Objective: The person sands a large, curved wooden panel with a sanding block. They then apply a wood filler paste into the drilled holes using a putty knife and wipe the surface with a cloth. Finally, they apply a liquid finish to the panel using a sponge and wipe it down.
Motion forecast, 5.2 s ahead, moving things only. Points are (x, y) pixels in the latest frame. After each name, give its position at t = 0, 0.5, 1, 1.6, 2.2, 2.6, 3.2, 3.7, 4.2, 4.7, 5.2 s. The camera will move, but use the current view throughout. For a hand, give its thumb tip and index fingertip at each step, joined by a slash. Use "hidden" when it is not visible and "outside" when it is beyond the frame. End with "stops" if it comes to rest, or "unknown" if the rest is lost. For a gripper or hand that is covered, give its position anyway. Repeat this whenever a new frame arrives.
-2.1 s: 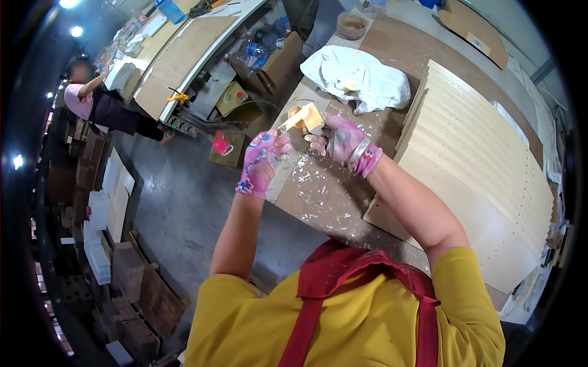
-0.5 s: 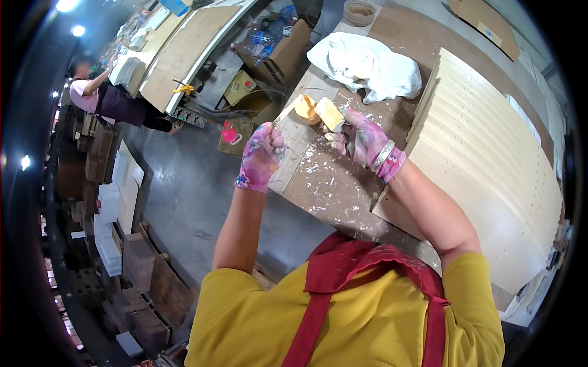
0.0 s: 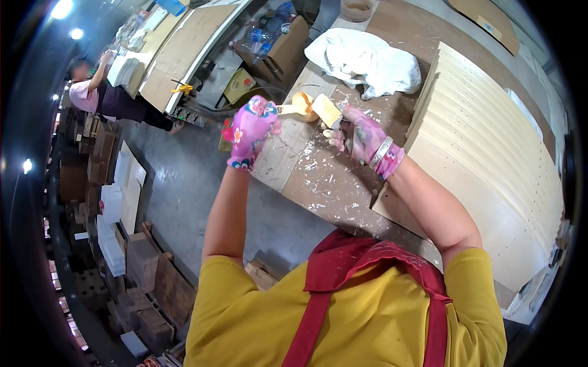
narrow putty knife: (288, 109) (290, 95) (290, 97) (292, 96) (290, 96) (292, 94) (287, 93) (288, 93) (284, 94) (289, 97) (305, 109)
wide filler-coated scraper: (327, 111) (328, 112) (325, 109) (321, 101) (322, 103) (335, 109) (349, 132) (347, 140) (344, 142) (321, 102) (319, 100)
left hand: (274, 105)/(272, 110) (277, 85)/(273, 91) (278, 85)/(273, 89) (276, 89)/(274, 92) (288, 83)/(283, 79) (278, 83)/(278, 83) (273, 84)/(276, 83) (274, 81)/(272, 86) (264, 80)/(266, 83) (263, 100)/(267, 104) (281, 114)/(286, 114)
right hand: (342, 105)/(332, 111) (342, 107)/(333, 114) (339, 103)/(328, 109) (332, 93)/(325, 101) (330, 94)/(330, 105) (344, 110)/(334, 111) (350, 138)/(342, 140) (351, 151)/(339, 153) (349, 147)/(342, 145) (335, 105)/(323, 102) (332, 104)/(320, 95)

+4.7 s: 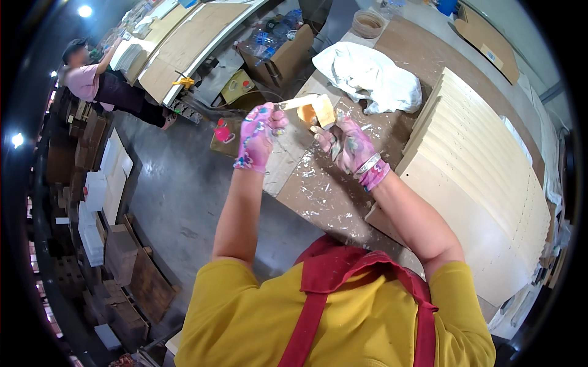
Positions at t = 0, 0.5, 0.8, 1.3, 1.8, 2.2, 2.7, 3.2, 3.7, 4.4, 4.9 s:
narrow putty knife: (294, 104) (308, 117) (313, 118) (311, 116) (318, 117) (300, 114) (316, 120) (301, 111) (315, 119) (292, 113) (299, 109)
left hand: (268, 103)/(271, 108) (284, 119)/(289, 120) (289, 127)/(293, 126) (291, 129)/(294, 128) (298, 132)/(302, 132) (284, 127)/(286, 126) (297, 134)/(299, 134) (282, 124)/(283, 125) (295, 133)/(297, 133) (277, 116)/(276, 114) (294, 113)/(292, 104)
right hand: (338, 117)/(326, 112) (336, 115)/(325, 105) (335, 113)/(325, 108) (335, 114)/(328, 111) (333, 116)/(325, 112) (334, 123)/(326, 122) (330, 113)/(324, 112) (332, 127)/(325, 126) (331, 113)/(324, 113) (339, 115)/(334, 110) (337, 114)/(330, 108)

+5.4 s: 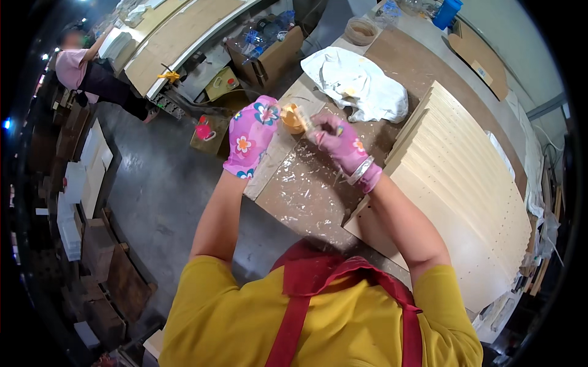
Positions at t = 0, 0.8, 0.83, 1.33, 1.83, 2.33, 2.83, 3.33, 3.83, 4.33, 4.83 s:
wide filler-coated scraper: (304, 122) (365, 119) (359, 118) (299, 96) (293, 108) stops
cream stained rag: hidden hidden hidden hidden hidden (511, 298) (500, 267) (540, 275) (530, 264) (518, 322) (487, 298)
clear plastic bottle with green label: hidden hidden hidden hidden hidden (526, 261) (526, 261) (526, 261) (521, 267) (502, 325) (466, 300)
left hand: (276, 111)/(275, 108) (284, 116)/(280, 114) (285, 117)/(282, 114) (271, 114)/(268, 104) (257, 133)/(268, 126) (421, 259)/(430, 254) (437, 246)/(430, 246) (427, 243)/(422, 246) (451, 258)/(446, 254) (483, 331)/(509, 303) (455, 317)/(469, 291)
right hand: (310, 129)/(311, 120) (373, 136)/(366, 121) (369, 134)/(366, 119) (298, 125)/(302, 116) (325, 151)/(332, 131) (503, 299)/(506, 295) (494, 273)/(498, 271) unknown

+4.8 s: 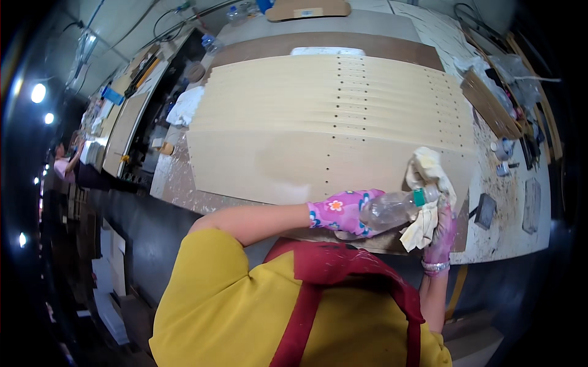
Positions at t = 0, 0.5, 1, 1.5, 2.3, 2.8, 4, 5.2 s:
cream stained rag: (429, 188) (413, 206) (411, 210) (416, 218) (421, 228) (463, 240) (501, 174) (392, 135)
clear plastic bottle with green label: (395, 208) (375, 174) (382, 166) (392, 194) (398, 202) (430, 209) (484, 116) (486, 107)
left hand: (374, 234)/(384, 194) (336, 175)/(370, 149) (341, 157)/(383, 140) (344, 177)/(397, 165) (363, 176)/(406, 173) (403, 218)/(434, 184) (491, 115)/(488, 100) (280, 193)/(294, 182)
right hand: (443, 197)/(437, 186) (430, 204)/(420, 190) (426, 211)/(415, 193) (432, 211)/(424, 195) (440, 224)/(431, 207) (476, 243)/(474, 217) (514, 172)/(509, 154) (398, 153)/(400, 131)

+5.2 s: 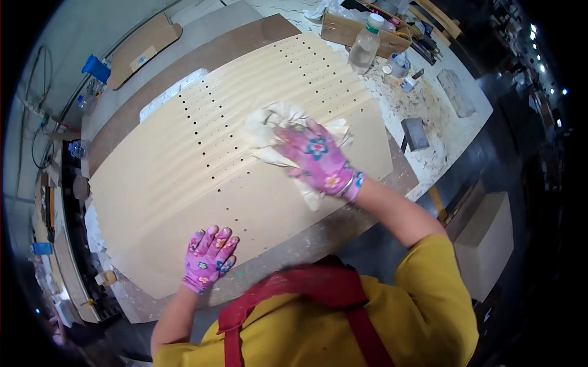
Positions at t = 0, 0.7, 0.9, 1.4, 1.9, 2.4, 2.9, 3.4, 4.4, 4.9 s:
cream stained rag: (289, 138) (352, 99) (215, 154) (264, 106) (254, 90) (259, 75) (157, 135) (175, 121) (144, 137) (106, 196)
left hand: (230, 256)/(233, 240) (232, 259)/(234, 242) (229, 260)/(232, 243) (229, 262)/(232, 246) (228, 264)/(233, 248) (230, 267)/(233, 252) (230, 259)/(234, 245) (229, 258)/(234, 238) (194, 261)/(188, 242) (197, 261)/(194, 242)
right hand: (305, 149)/(294, 127) (321, 108)/(322, 90) (213, 189)/(201, 166) (267, 129)/(254, 107) (240, 107)/(229, 89) (253, 87)/(247, 67) (146, 158)/(139, 141) (169, 138)/(162, 119) (139, 141)/(136, 128) (114, 209)/(105, 204)

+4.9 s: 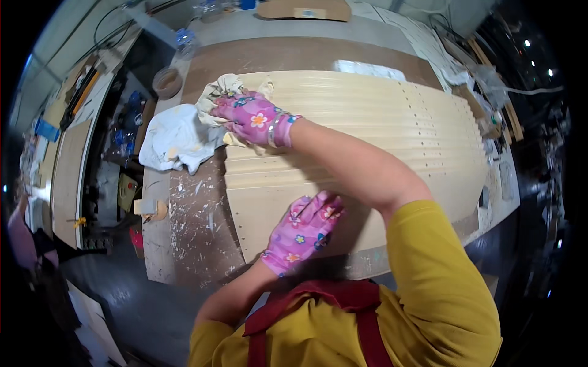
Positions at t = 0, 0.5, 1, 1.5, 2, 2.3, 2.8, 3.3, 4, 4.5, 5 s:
cream stained rag: (230, 103) (321, 94) (413, 100) (329, 104) (237, 119) (430, 117) (364, 115) (225, 123) (218, 152) (232, 161) (236, 153)
left hand: (327, 232)/(341, 209) (328, 233)/(338, 209) (330, 231)/(340, 207) (328, 230)/(341, 208) (324, 231)/(334, 207) (329, 227)/(343, 206) (312, 234)/(321, 210) (315, 236)/(325, 210) (319, 235)/(328, 209) (318, 232)/(321, 211) (317, 234)/(317, 214)
right hand: (232, 124)/(217, 111) (313, 122)/(305, 100) (409, 112)/(408, 96) (352, 123)/(337, 108) (229, 144)/(219, 125) (429, 132)/(430, 116) (361, 133)/(355, 117) (223, 155)/(213, 134) (242, 180)/(220, 165) (254, 200)/(231, 185) (237, 195)/(227, 167)

